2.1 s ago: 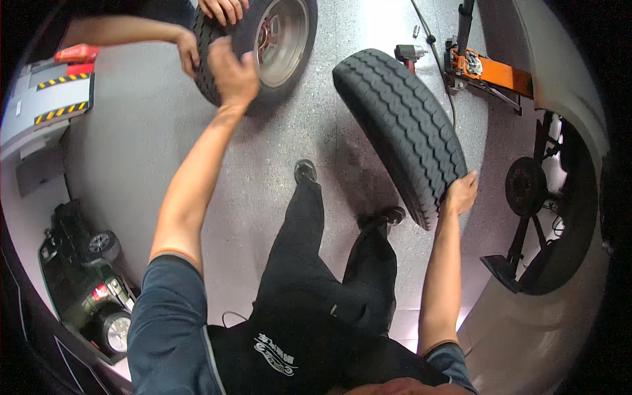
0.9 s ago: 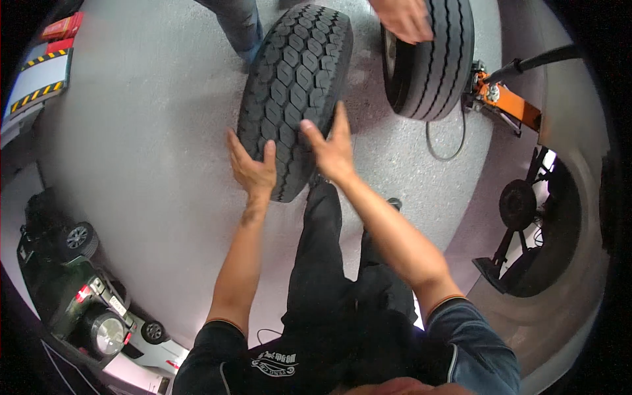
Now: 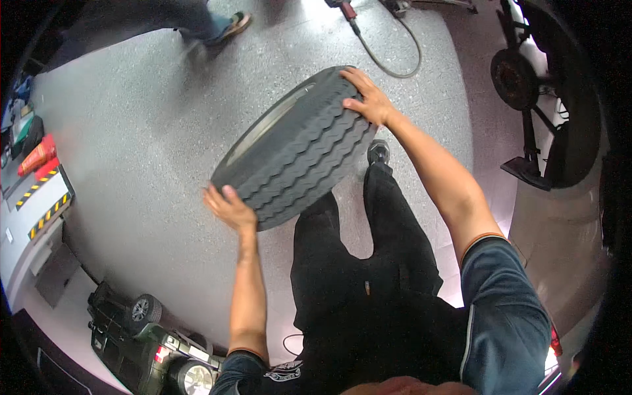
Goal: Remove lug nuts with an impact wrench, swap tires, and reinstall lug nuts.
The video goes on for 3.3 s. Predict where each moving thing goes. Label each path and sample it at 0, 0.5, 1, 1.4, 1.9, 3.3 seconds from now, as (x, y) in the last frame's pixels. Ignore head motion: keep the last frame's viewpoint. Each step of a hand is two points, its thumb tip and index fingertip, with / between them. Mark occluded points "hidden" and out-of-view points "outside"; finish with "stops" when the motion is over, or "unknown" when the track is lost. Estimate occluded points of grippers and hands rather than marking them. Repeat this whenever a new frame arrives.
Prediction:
alloy wheel with block-tread tire: (291, 148) (389, 138) (458, 143) (467, 150) (489, 112) (490, 66)
left hand: (228, 184)/(208, 180) (341, 172)/(314, 148) (475, 189)/(479, 156) (496, 171)/(505, 146) (500, 74)/(500, 60) (473, 78)/(468, 79)
right hand: (344, 105)/(345, 77) (440, 160)/(459, 153) (479, 190)/(482, 185) (470, 217)/(465, 213) (488, 177)/(483, 182) (530, 85)/(536, 93)

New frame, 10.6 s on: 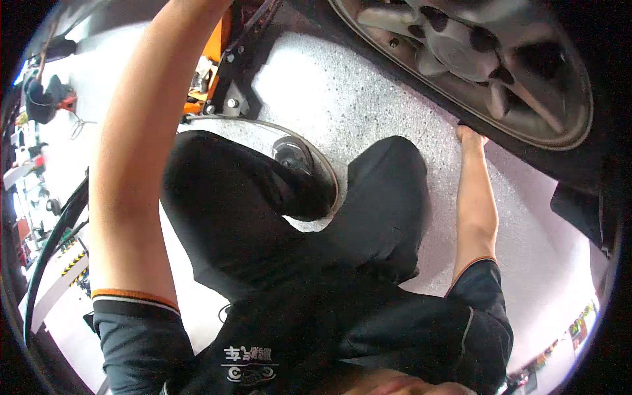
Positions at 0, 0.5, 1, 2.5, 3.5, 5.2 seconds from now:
alloy wheel with block-tread tire: (459, 57) (496, 87) (484, 65) (490, 30) stops
deep metal socket: hidden hidden hidden (120, 156) (196, 123) (269, 32)
chrome lug nut: hidden hidden hidden (340, 108) (498, 115) (518, 78)
right hand: (483, 118)/(475, 108) (496, 144)/(498, 139) (474, 146)/(466, 148) (357, 96)/(349, 96) (501, 121)/(497, 120) (522, 91)/(517, 78)

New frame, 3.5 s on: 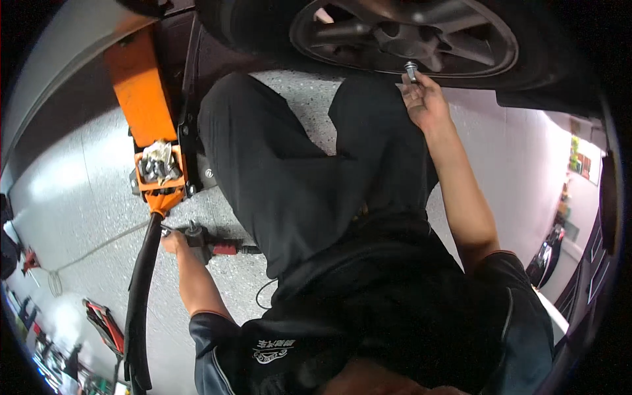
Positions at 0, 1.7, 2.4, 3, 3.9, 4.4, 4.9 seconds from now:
deep metal socket: (165, 233) (286, 127) (286, 136) (402, 98) (444, 73) (443, 72) (453, 82)
chrome lug nut: (411, 69) (403, 24) (407, 31) (421, 52) hidden hidden hidden
left hand: (171, 231)/(168, 237) (292, 89)/(278, 77) (291, 92)/(276, 81) (354, 73)/(341, 87) (184, 190)/(178, 189) (175, 169)/(161, 166) (165, 168)/(159, 164)
right hand: (416, 73)/(411, 73) (412, 33)/(401, 25) (412, 33)/(404, 29) (425, 50)/(412, 50) (444, 61)/(427, 59) (436, 73)/(423, 70) (433, 78)/(422, 73)

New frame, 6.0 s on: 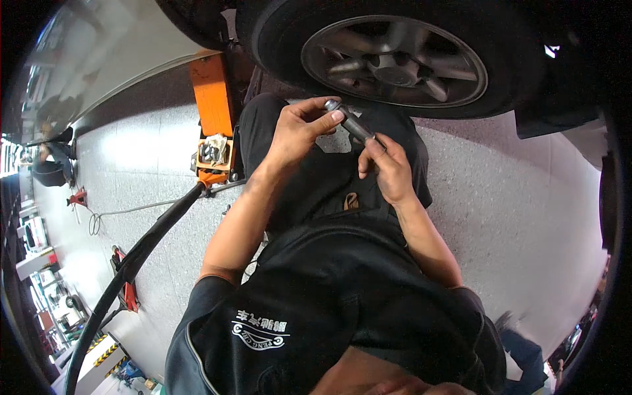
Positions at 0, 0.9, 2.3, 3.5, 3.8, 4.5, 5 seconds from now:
deep metal socket: (355, 126) (377, 86) (374, 91) (378, 85) (376, 85) (376, 88) (366, 91)
chrome lug nut: (333, 106) (376, 78) (374, 82) hidden hidden hidden hidden
handful of chrome lug nuts: (211, 154) hidden hidden (205, 149) (206, 150) (203, 151) (232, 127)
left hand: (337, 113)/(337, 102) (205, 142)/(203, 142) (225, 146)/(214, 145) (211, 139)/(216, 140) (218, 148)/(213, 148) (212, 150)/(206, 151) (227, 117)/(239, 108)
right hand: (371, 140)/(362, 151) (375, 85)/(366, 90) (382, 96)/(369, 97) (389, 92)/(368, 92) (388, 92)/(369, 91) (381, 97)/(366, 93) (378, 92)/(363, 94)

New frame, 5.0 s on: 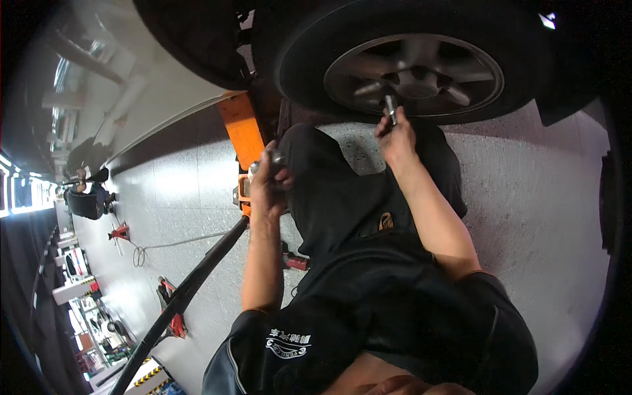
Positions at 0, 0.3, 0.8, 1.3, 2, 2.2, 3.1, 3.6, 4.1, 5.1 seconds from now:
deep metal socket: (391, 109) (375, 137) (392, 152) (439, 105) (439, 110) (439, 108) (418, 107) (446, 99) (449, 98) (443, 105)
handful of chrome lug nuts: (269, 163) (323, 136) (358, 144) (301, 162) (279, 184) (278, 181) (269, 181) (306, 191) (310, 190) (306, 163)
left hand: (263, 154)/(273, 144) (339, 131)/(336, 121) (381, 143)/(377, 130) (281, 143)/(300, 137) (262, 167)/(279, 163) (259, 167)/(278, 165) (247, 170)/(273, 159) (282, 165)/(291, 164) (288, 163)/(300, 160) (318, 164)/(318, 152)
right hand: (402, 108)/(389, 112) (381, 146)/(376, 134) (407, 159)/(388, 153) (440, 108)/(439, 108) (445, 107)/(431, 108) (449, 109)/(436, 109) (429, 109)/(420, 105) (446, 101)/(442, 98) (449, 98)/(444, 95) (448, 100)/(435, 102)

